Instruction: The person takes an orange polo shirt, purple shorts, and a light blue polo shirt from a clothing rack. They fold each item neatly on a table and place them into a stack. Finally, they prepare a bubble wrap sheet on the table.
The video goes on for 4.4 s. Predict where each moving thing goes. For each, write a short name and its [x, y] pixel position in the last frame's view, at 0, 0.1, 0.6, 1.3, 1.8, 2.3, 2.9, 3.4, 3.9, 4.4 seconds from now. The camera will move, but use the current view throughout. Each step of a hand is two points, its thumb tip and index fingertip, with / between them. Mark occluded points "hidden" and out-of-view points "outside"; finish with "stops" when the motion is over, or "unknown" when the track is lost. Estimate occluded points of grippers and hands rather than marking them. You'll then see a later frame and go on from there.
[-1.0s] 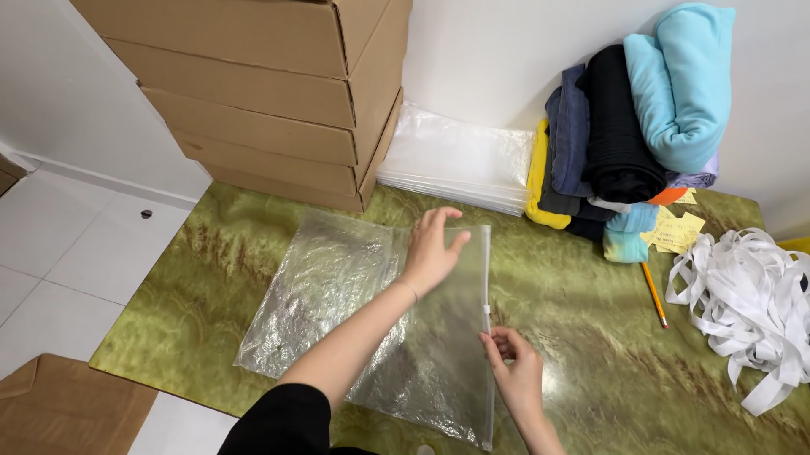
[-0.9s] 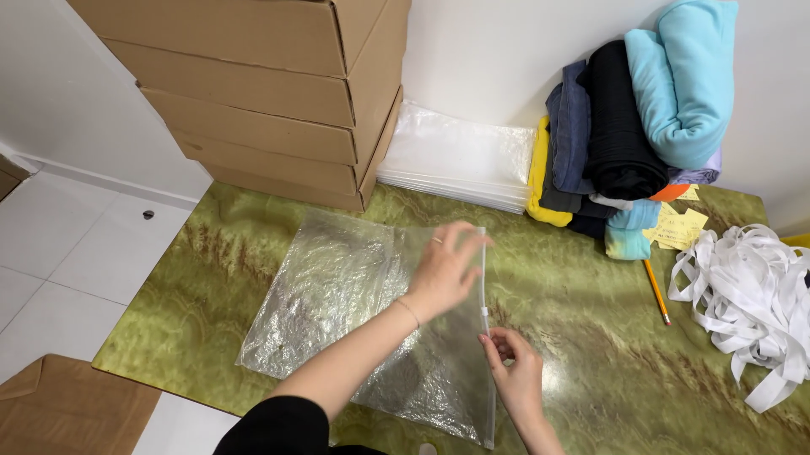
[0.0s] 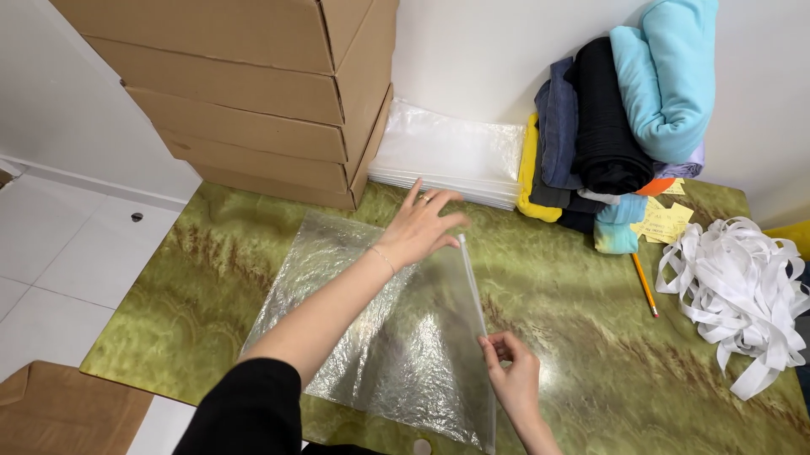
rolled light blue shirt: [666, 76] [666, 76] [666, 76] [666, 76] [678, 68] [707, 54] [483, 348] [593, 404] [564, 412] [524, 385]
left hand: [458, 250]/[466, 227] [459, 252]/[461, 198] [417, 337]/[396, 299] [521, 282]/[512, 280] [518, 265]/[517, 265] [597, 214]/[567, 202] [496, 328]/[478, 308] [522, 380]/[483, 353] [501, 371]/[482, 339] [482, 357]/[473, 368]
right hand: [482, 342]/[483, 348] [493, 337]/[494, 339] [498, 371]/[497, 362] [634, 211]/[673, 196] [670, 117]/[730, 90] [745, 122]/[767, 97] [511, 375]/[496, 341] [610, 409]/[570, 380] [575, 406]/[543, 395] [540, 382]/[519, 369]

